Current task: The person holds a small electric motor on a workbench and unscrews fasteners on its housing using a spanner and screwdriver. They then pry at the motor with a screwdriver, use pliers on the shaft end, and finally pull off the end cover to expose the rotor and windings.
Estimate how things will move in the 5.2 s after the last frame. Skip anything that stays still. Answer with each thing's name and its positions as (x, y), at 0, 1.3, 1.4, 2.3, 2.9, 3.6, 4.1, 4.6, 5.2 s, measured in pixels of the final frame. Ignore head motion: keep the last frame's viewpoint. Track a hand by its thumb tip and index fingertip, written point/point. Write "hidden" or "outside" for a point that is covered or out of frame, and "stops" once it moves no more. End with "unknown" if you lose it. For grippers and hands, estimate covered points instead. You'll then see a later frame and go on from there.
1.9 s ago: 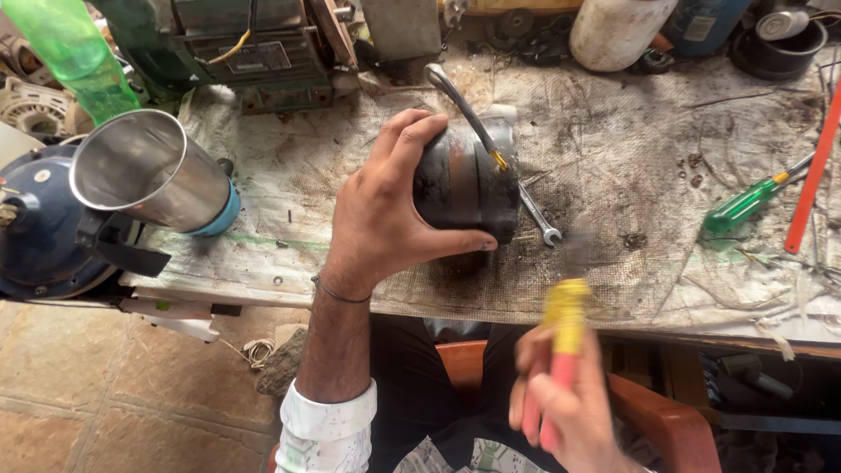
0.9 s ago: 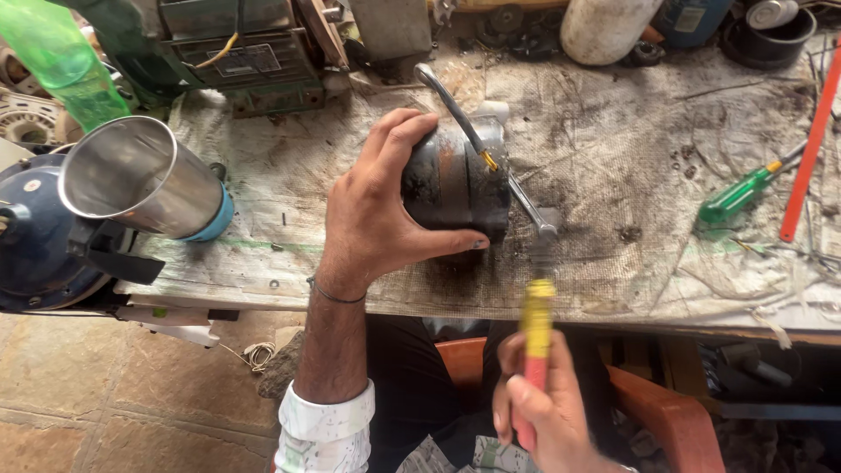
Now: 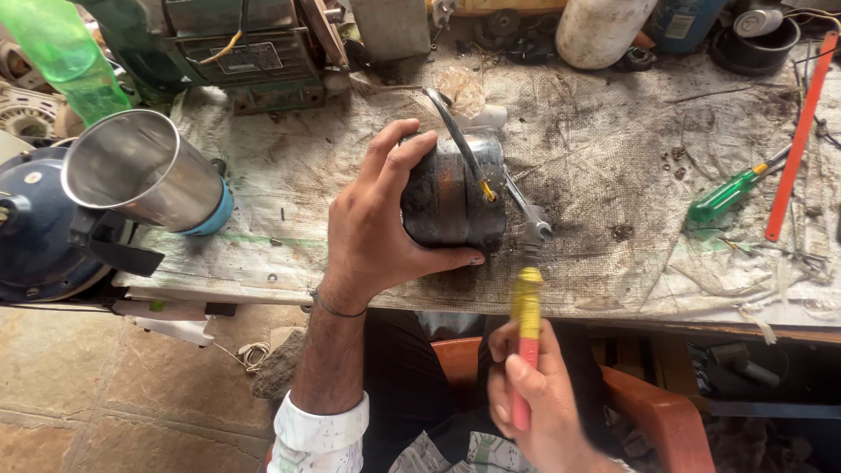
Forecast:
small electric motor: (453, 193) (460, 206) (460, 206) (460, 206) (458, 204) (436, 150) (426, 133) (430, 135) (435, 139)
red and yellow handled pliers: (528, 305) (622, 212) (626, 188) (589, 169) (589, 169) (587, 210) (544, 238) (531, 246) (586, 211)
long thin brass bolt: hidden (402, 259) (403, 258) (339, 210) (331, 209) stops
left hand: (478, 257)/(432, 136) (404, 269)/(405, 249) (403, 269)/(406, 249) (310, 232)/(308, 215) (477, 275)/(440, 134) (430, 116)/(412, 90) (429, 122)/(411, 74) (433, 123)/(413, 74) (442, 139)/(414, 76)
right hand: (512, 362)/(505, 337) (615, 298)/(621, 275) (613, 254)/(636, 233) (524, 231)/(528, 191) (547, 220)/(556, 190) (596, 262)/(572, 249) (521, 302)/(538, 266) (503, 313)/(502, 287) (571, 295)/(574, 278)

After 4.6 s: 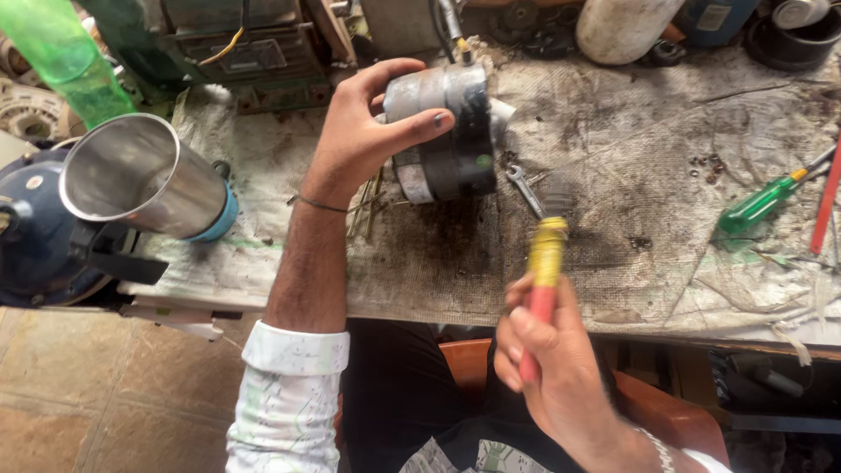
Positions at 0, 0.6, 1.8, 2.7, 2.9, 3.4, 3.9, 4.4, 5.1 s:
small electric motor: (442, 135) (446, 139) (460, 161) (502, 192) stops
red and yellow handled pliers: (547, 255) (604, 215) (639, 168) (628, 176) (644, 178) (560, 314) (553, 327) (677, 198) (637, 172)
long thin brass bolt: hidden hidden hidden hidden hidden (439, 248) (428, 240) (383, 236) (360, 228)
left hand: (444, 123)/(424, 70) (454, 140)/(425, 72) (403, 213)/(411, 209) (453, 256)/(436, 249) (451, 255)/(437, 242) (443, 248)/(429, 242) (421, 236)/(415, 235) (346, 229)/(346, 226) (447, 274)/(403, 132)
right hand: (515, 321)/(514, 294) (586, 302)/(590, 284) (492, 221)/(486, 99) (613, 235)/(657, 200) (652, 212)/(662, 208) (595, 375)/(564, 358) (593, 375)/(554, 361) (664, 259)/(696, 229) (624, 221)/(655, 196)

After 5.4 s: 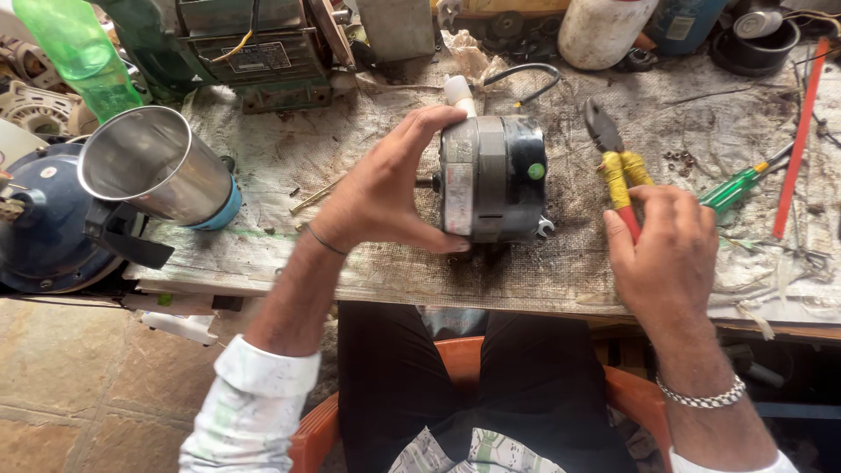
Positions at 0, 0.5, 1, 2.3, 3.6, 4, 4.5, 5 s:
small electric motor: (491, 180) (489, 180) (495, 178) (497, 180) (483, 190) (487, 191) (488, 195) (485, 201)
red and yellow handled pliers: (622, 171) (556, 263) (671, 322) (610, 296) (641, 146) stops
long thin brass bolt: (350, 216) (332, 210) stops
left hand: (466, 242)/(466, 103) (484, 255)/(454, 122) (479, 255)/(453, 125) (478, 253)/(461, 122) (482, 254)/(461, 123) (471, 256)/(463, 133) (474, 260)/(458, 132) (473, 267)/(451, 142)
right hand: (609, 217)/(639, 198) (592, 333)/(566, 301) (607, 346)/(572, 319) (594, 341)/(555, 319) (506, 249)/(473, 123) (506, 241)/(476, 112) (510, 248)/(479, 125) (506, 258)/(476, 138)

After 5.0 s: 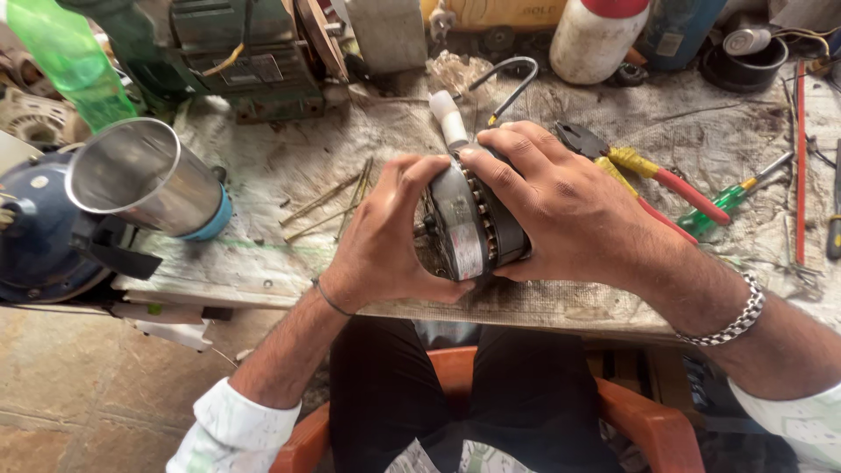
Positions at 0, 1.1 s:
small electric motor: (473, 215) (527, 183)
left hand: (464, 279)/(442, 154) (536, 274)/(482, 143)
right hand: (498, 269)/(466, 151) (516, 259)/(576, 135)

